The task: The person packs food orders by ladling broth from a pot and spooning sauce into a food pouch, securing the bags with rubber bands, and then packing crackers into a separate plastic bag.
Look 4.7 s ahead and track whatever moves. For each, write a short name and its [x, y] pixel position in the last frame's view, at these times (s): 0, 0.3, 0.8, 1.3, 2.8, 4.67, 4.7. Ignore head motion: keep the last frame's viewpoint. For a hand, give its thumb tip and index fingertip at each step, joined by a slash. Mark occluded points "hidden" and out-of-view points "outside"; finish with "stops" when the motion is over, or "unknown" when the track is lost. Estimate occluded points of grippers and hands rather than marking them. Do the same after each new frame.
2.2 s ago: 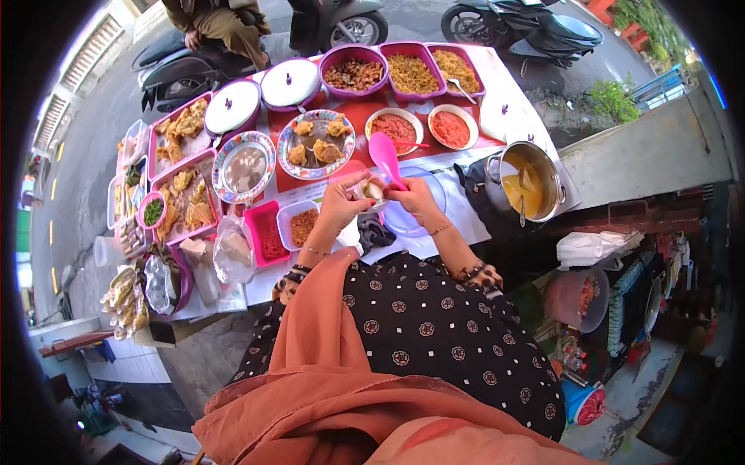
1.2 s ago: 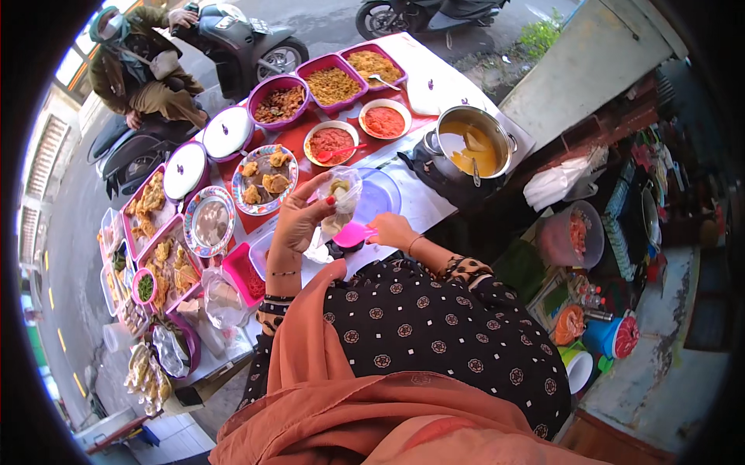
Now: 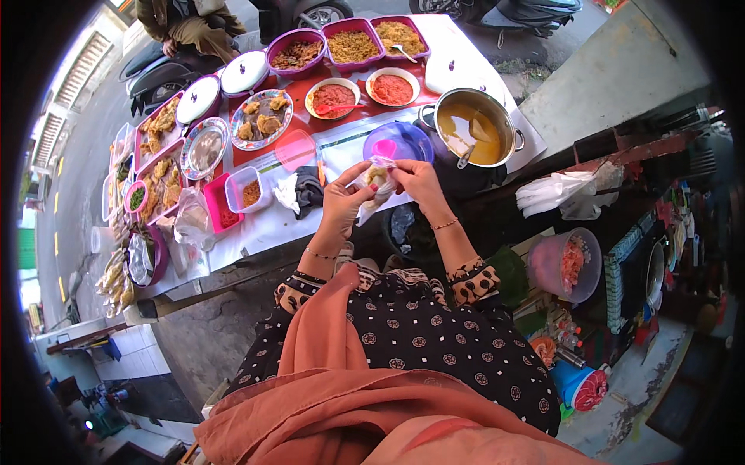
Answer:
clear plastic food pouch: [377, 183] [405, 182] [411, 149] [408, 148] [414, 156] stops
metal ladle: [467, 153] [467, 153] [467, 153] [467, 153] [467, 153] [466, 135] [466, 135]
left hand: [375, 189]/[370, 164] [404, 189]/[401, 169] [404, 149]/[391, 141] [402, 146]/[395, 143] [413, 152]/[421, 151] [405, 159]/[412, 143] [404, 160]/[411, 143]
right hand: [391, 170]/[386, 167] [412, 167]/[411, 165] [426, 139]/[420, 134] [420, 138]/[417, 133] [418, 162]/[418, 148] [489, 137]/[475, 135] [490, 138]/[475, 136]

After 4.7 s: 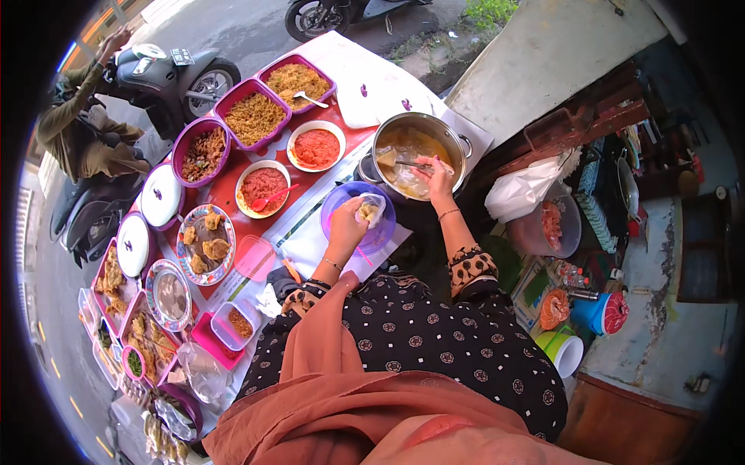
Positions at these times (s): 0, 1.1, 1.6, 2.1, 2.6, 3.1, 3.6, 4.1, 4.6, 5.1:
clear plastic food pouch: [369, 210] [371, 212] [371, 212] [370, 213] [371, 212] [372, 209] [380, 200] [370, 206] stops
metal ladle: [413, 165] [441, 174] [430, 174] [427, 148] [414, 156] [418, 173] [428, 184] [415, 201] [396, 216] [383, 221]
left hand: [365, 220]/[364, 200] [367, 223]/[366, 202] [369, 224]/[367, 201] [368, 224]/[366, 201] [369, 224]/[367, 203] [372, 221]/[368, 199] [381, 210]/[377, 190] [373, 212]/[368, 187] [375, 216]/[366, 191] [372, 213]/[361, 189]
right hand: [437, 156]/[421, 160] [456, 167]/[448, 171] [470, 170]/[455, 173] [430, 156]/[429, 151] [446, 146]/[430, 152] [459, 168]/[442, 172] [470, 184]/[456, 184] [463, 197]/[443, 200] [409, 226]/[405, 222] [388, 254]/[387, 240]

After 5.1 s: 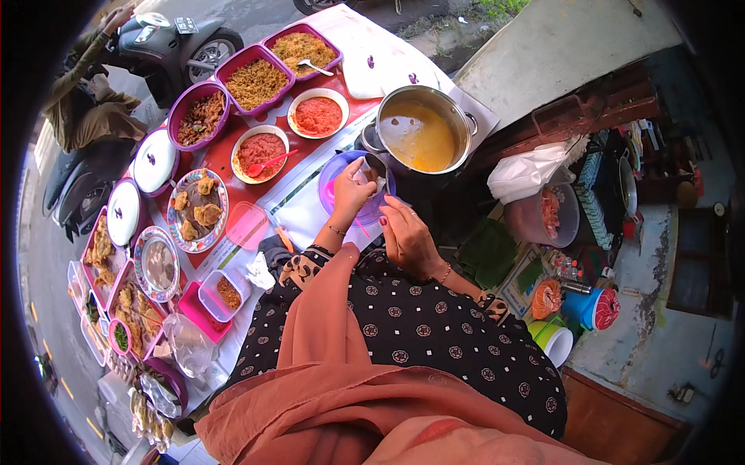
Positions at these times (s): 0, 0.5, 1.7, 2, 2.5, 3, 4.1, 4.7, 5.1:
metal ladle: [384, 188] [428, 147] [384, 189] [395, 181] [402, 189] [406, 188] [490, 201] [441, 132] [422, 136]
right hand: [387, 223]/[386, 209] [446, 171]/[441, 165] [396, 210]/[394, 203] [422, 193]/[411, 188] [440, 196]/[423, 193] [448, 195]/[429, 193] [491, 231]/[488, 225] [441, 135]/[438, 140] [437, 125]/[424, 132]

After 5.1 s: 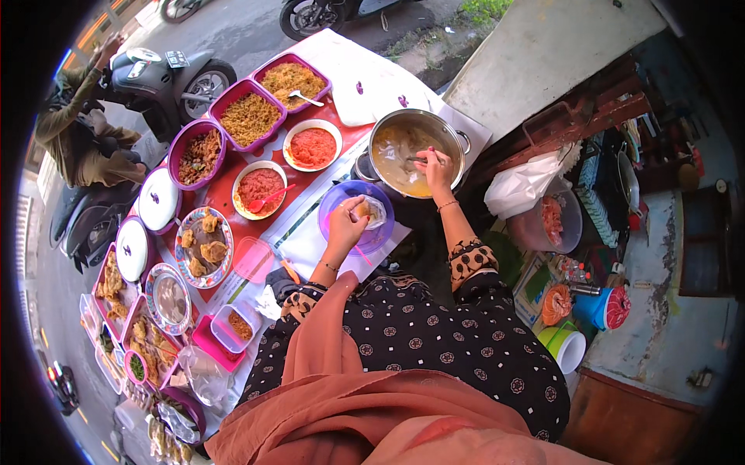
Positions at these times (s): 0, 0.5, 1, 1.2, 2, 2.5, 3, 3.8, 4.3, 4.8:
metal ladle: [417, 159] [410, 167] [426, 181] [438, 189] [446, 176] [389, 205] [390, 200] [424, 162] [409, 169] [409, 174]
right hand: [431, 148]/[419, 155] [440, 157]/[424, 162] [451, 164]/[438, 177] [469, 175]/[456, 185] [497, 174]/[476, 180] [412, 241]/[406, 233] [413, 249]/[407, 237] [435, 157]/[426, 161] [443, 160]/[424, 163] [442, 168]/[422, 174]

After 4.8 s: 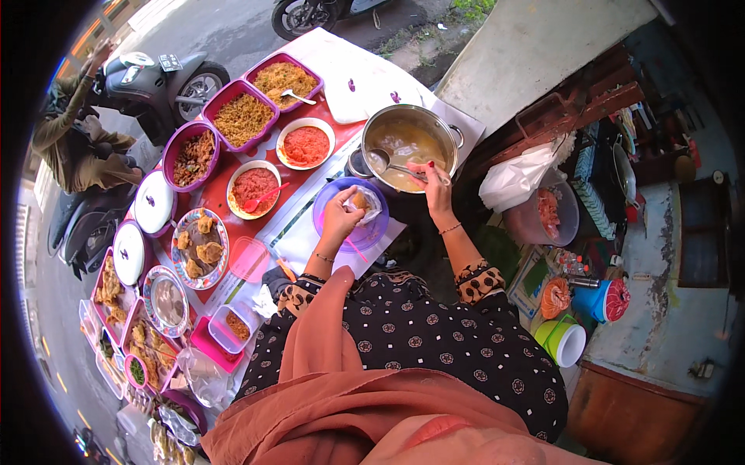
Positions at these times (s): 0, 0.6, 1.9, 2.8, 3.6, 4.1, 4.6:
metal ladle: [402, 169] [423, 174] [375, 208] [413, 148] [401, 155] [403, 163] [424, 133]
right hand: [434, 162]/[415, 168] [474, 171]/[454, 175] [391, 246]/[388, 239] [425, 151]/[419, 159] [420, 142]/[407, 150] [441, 158]/[425, 161] [422, 152]/[423, 148]

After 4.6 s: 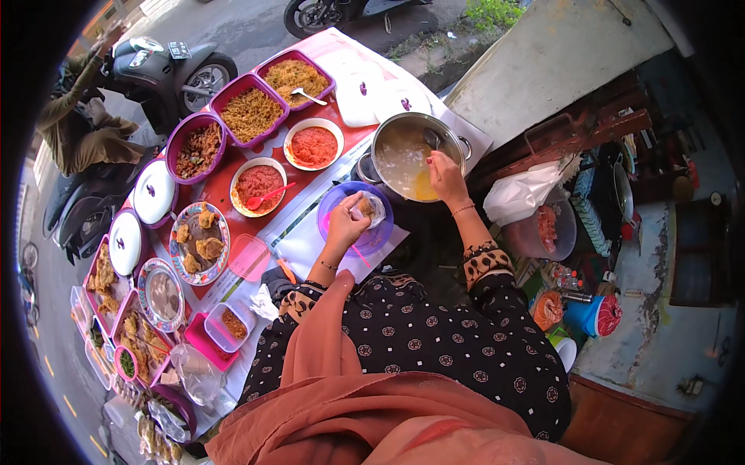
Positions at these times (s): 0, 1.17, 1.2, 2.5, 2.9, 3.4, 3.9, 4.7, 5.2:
metal ladle: [433, 143] [416, 163] [416, 164] [413, 157] [412, 160] [420, 163] [413, 159] [425, 170] [417, 195]
right hand: [431, 161]/[431, 157] [454, 158]/[436, 160] [456, 159]/[438, 161] [439, 143]/[423, 151] [448, 152]/[432, 159] [459, 156]/[444, 164] [434, 151]/[421, 158] [471, 168]/[455, 172] [471, 186]/[455, 195]

